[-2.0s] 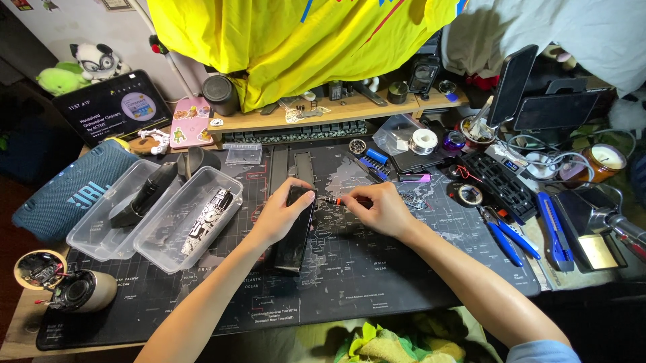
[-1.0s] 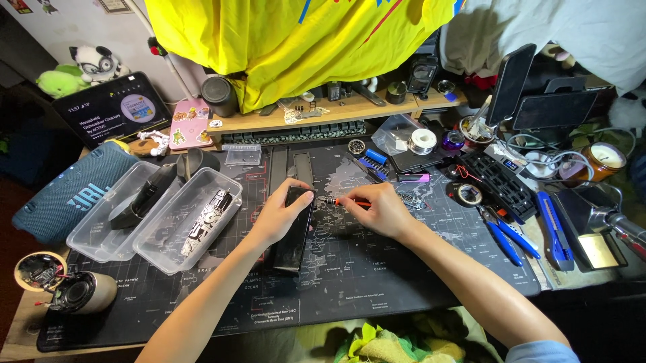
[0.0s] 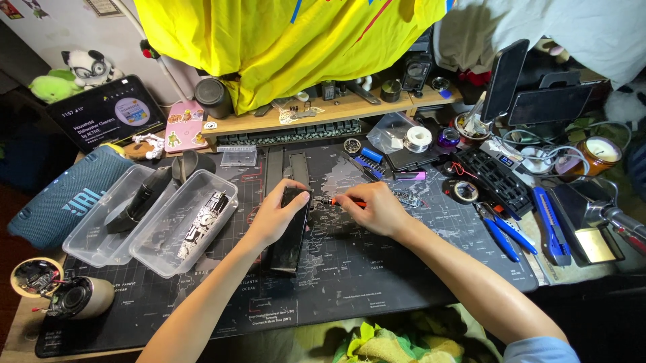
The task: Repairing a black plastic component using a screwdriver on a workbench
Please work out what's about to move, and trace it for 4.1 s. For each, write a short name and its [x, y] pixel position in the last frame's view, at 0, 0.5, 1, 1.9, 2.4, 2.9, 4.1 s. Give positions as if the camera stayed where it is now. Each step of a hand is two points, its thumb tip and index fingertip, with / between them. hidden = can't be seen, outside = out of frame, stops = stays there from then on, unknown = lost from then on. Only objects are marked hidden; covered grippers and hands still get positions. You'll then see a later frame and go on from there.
long black plastic housing: [288, 232] [284, 227] [284, 245] [288, 261] [288, 261] [285, 265] [295, 214]
black and orange screwdriver: [341, 202] [342, 201] [343, 192] [339, 202] [341, 197] [351, 184] [347, 196]
left hand: [310, 197]/[306, 194] [308, 190]/[305, 187] [316, 209]/[313, 203] [295, 193]/[296, 193] [264, 189]/[268, 188] [322, 239]/[308, 215] [302, 204]/[286, 172]
right hand: [338, 199]/[343, 207] [336, 202]/[339, 201] [337, 192]/[329, 178] [330, 208]/[323, 196] [332, 202]/[326, 190] [341, 189]/[337, 175] [341, 201]/[337, 194]

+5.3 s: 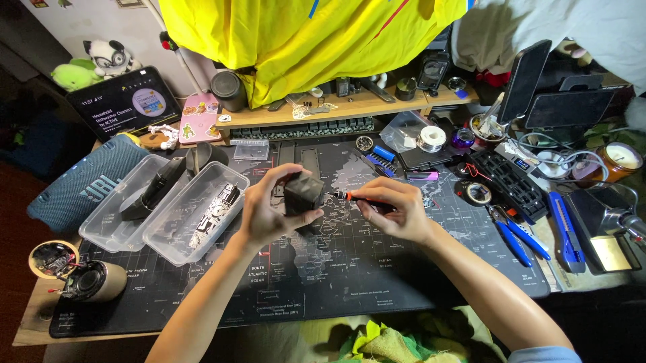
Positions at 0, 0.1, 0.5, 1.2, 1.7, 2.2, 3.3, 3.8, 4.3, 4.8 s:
long black plastic housing: [304, 200] [300, 201] [302, 200] [298, 229] stops
left hand: [319, 213]/[297, 166] [318, 213]/[298, 171] [322, 210]/[307, 170] [318, 190]/[317, 187] [315, 186]/[317, 186] [314, 185]/[316, 185] [318, 190]/[319, 190] stops
right hand: [355, 203]/[352, 198] [355, 205]/[351, 200] [356, 194]/[346, 202] [349, 200]/[352, 216] [352, 201]/[345, 205] [350, 199]/[343, 202] [349, 204]/[346, 204] stops

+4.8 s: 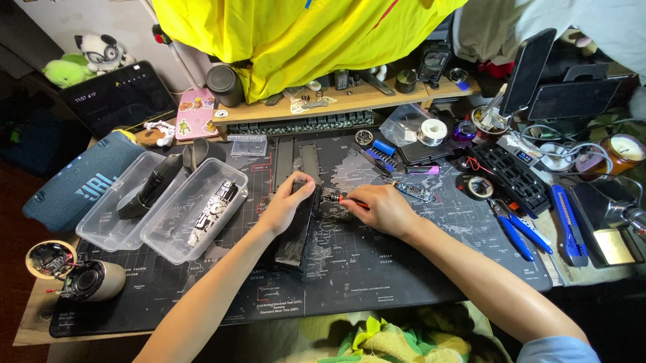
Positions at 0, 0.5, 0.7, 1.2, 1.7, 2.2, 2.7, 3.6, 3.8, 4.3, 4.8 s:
right hand: [345, 204]/[348, 201] [344, 203]/[348, 201] [344, 203]/[348, 201] [345, 203]/[349, 200] [345, 202]/[350, 200] [346, 203]/[351, 202] [346, 203]/[352, 201] [343, 207]/[338, 213] [344, 207]/[340, 208] [347, 208]/[346, 205] [347, 210]/[346, 204]

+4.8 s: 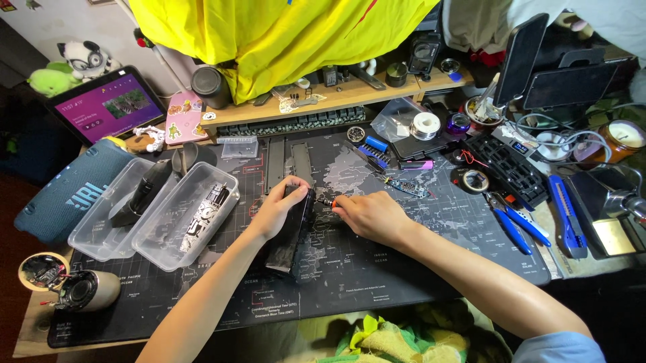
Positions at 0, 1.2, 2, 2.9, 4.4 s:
long black plastic housing: [289, 229] [289, 229] [289, 227] [300, 232] [310, 242]
black and orange screwdriver: [345, 208] [344, 208] [342, 204] [352, 191] [379, 166]
left hand: [307, 188]/[309, 188] [306, 187]/[310, 189] [307, 186]/[311, 189] [309, 187]/[319, 187] [320, 198]/[330, 202]
right hand: [341, 210]/[340, 204] [339, 209]/[339, 203] [330, 202]/[328, 188] [351, 184]/[349, 177] [384, 148]/[392, 119]

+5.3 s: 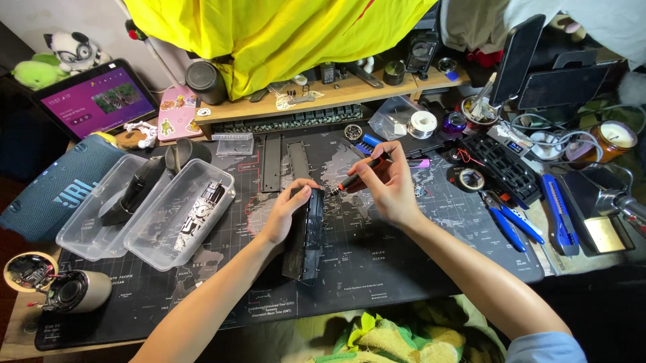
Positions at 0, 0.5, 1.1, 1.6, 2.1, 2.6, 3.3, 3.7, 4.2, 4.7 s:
long black plastic housing: [304, 234] [299, 232] [284, 225] [284, 223] [283, 224] [281, 224] [273, 226] [264, 220] [266, 226] [273, 229]
black and orange screwdriver: [360, 173] [360, 176] [340, 187] [338, 189] [337, 189] [336, 190] [334, 196] [332, 192] [336, 213] [339, 211]
left hand: [309, 187]/[317, 188] [310, 190]/[315, 187] [300, 180]/[299, 179] [296, 179]/[297, 180] [298, 181]/[297, 182] [297, 181]/[297, 182] [297, 182]/[298, 187] [290, 187]/[290, 172] [291, 200]/[297, 187] [292, 191]/[299, 191]
right hand: [359, 163]/[374, 156] [347, 172]/[371, 167] [344, 187]/[344, 183] [344, 192]/[343, 190] [344, 193]/[339, 191] [344, 195]/[339, 191] [342, 200]/[334, 193] [337, 198]/[330, 195] [331, 203]/[319, 227] [332, 207]/[328, 225]

